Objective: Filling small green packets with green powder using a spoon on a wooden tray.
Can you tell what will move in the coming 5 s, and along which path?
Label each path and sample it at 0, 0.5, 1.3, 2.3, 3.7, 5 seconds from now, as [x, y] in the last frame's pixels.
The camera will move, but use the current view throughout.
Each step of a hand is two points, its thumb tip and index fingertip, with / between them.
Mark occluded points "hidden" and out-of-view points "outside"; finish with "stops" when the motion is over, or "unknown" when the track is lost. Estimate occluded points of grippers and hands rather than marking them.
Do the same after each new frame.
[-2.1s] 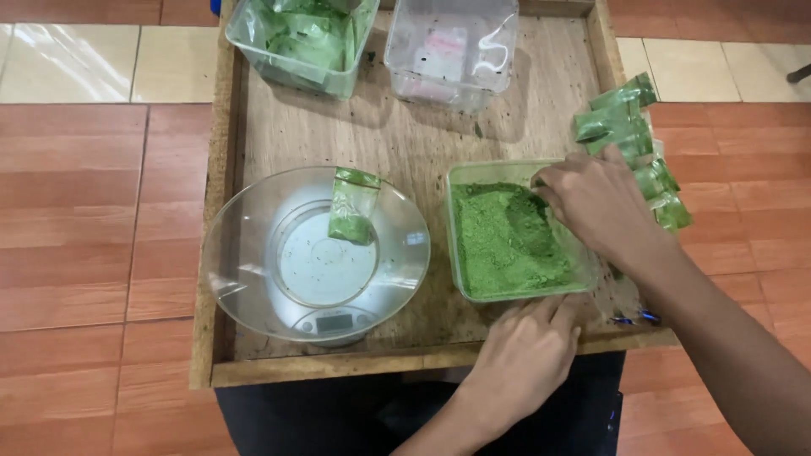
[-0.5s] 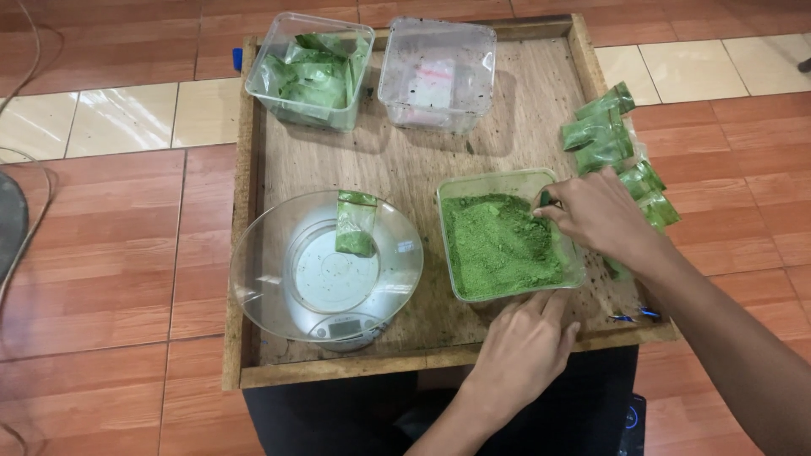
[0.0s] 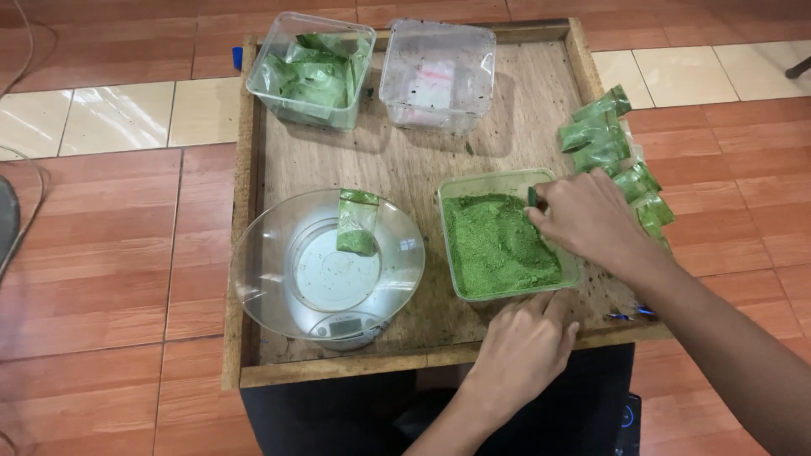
small green spoon: [532, 205] [534, 196] [538, 212] [548, 222] [542, 220] [538, 213]
right hand: [527, 211]/[540, 210] [534, 194]/[544, 196] [535, 220]/[554, 230] [553, 225]/[571, 236] [538, 229]/[564, 233] [535, 214]/[548, 224]

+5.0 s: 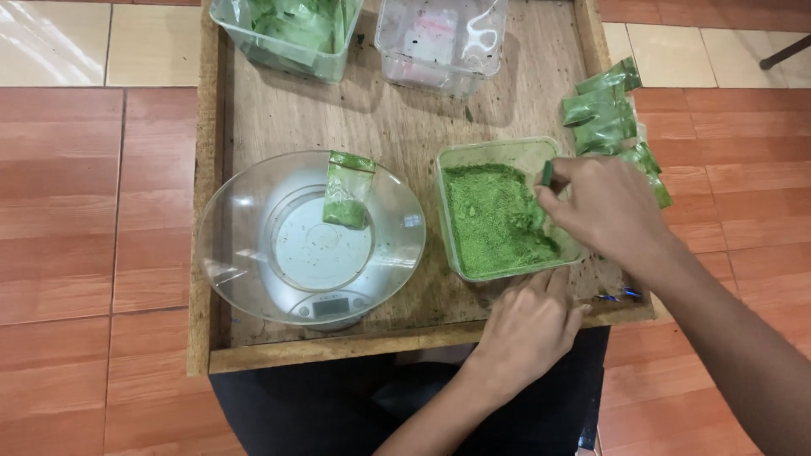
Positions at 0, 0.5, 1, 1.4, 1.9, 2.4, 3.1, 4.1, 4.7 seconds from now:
small green spoon: [544, 190] [567, 217] [551, 204] [553, 223] [551, 212] [557, 216] [555, 230] [541, 216] [549, 212]
right hand: [541, 191]/[552, 202] [564, 218]/[579, 236] [551, 198]/[559, 203] [560, 226]/[566, 229] [552, 208]/[568, 229] [559, 212]/[567, 214] [557, 231]/[579, 244] [543, 208]/[546, 213] [547, 223]/[565, 224]

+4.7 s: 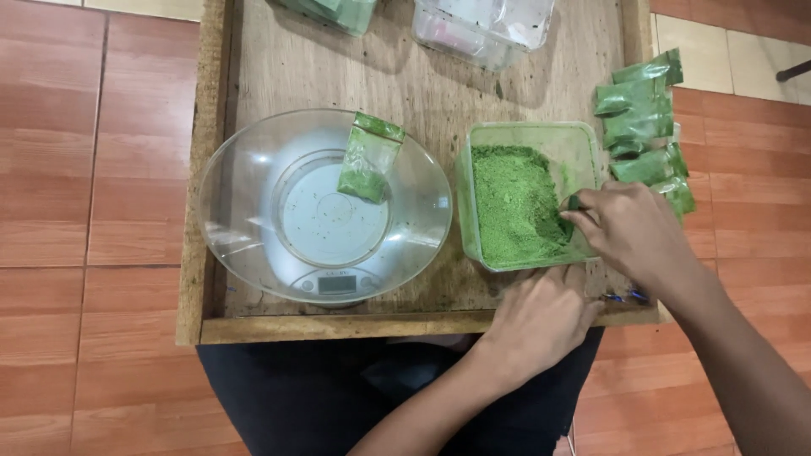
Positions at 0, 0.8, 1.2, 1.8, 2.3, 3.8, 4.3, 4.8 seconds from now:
small green spoon: [570, 209] [581, 193] [589, 210] [599, 227] [536, 240] [553, 213] [560, 226] [546, 241]
left hand: [601, 308]/[576, 281] [597, 317]/[580, 280] [570, 346]/[550, 289] [502, 297]/[482, 304] [493, 263]/[479, 312] [496, 260]/[508, 292] stops
right hand: [567, 220]/[585, 223] [577, 197]/[586, 196] [590, 216]/[584, 195] [603, 227]/[586, 219] [543, 242]/[524, 241] [552, 207]/[542, 212] [558, 226]/[556, 235] [542, 242]/[539, 241]

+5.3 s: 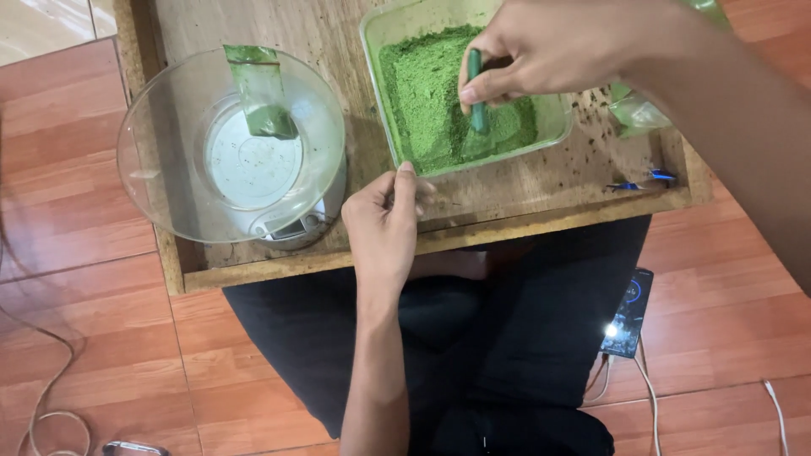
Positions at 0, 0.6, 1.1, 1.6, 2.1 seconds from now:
small green spoon: [478, 101] [464, 111] [447, 137] [484, 61] [459, 82]
left hand: [407, 165]/[435, 197] [407, 165]/[437, 197] [405, 164]/[436, 197] [405, 166]/[435, 196] [400, 182]/[380, 224]
right hand: [463, 98]/[506, 111] [455, 110]/[479, 127] [445, 146]/[461, 145] [474, 59]/[481, 63] [455, 78]/[455, 79]

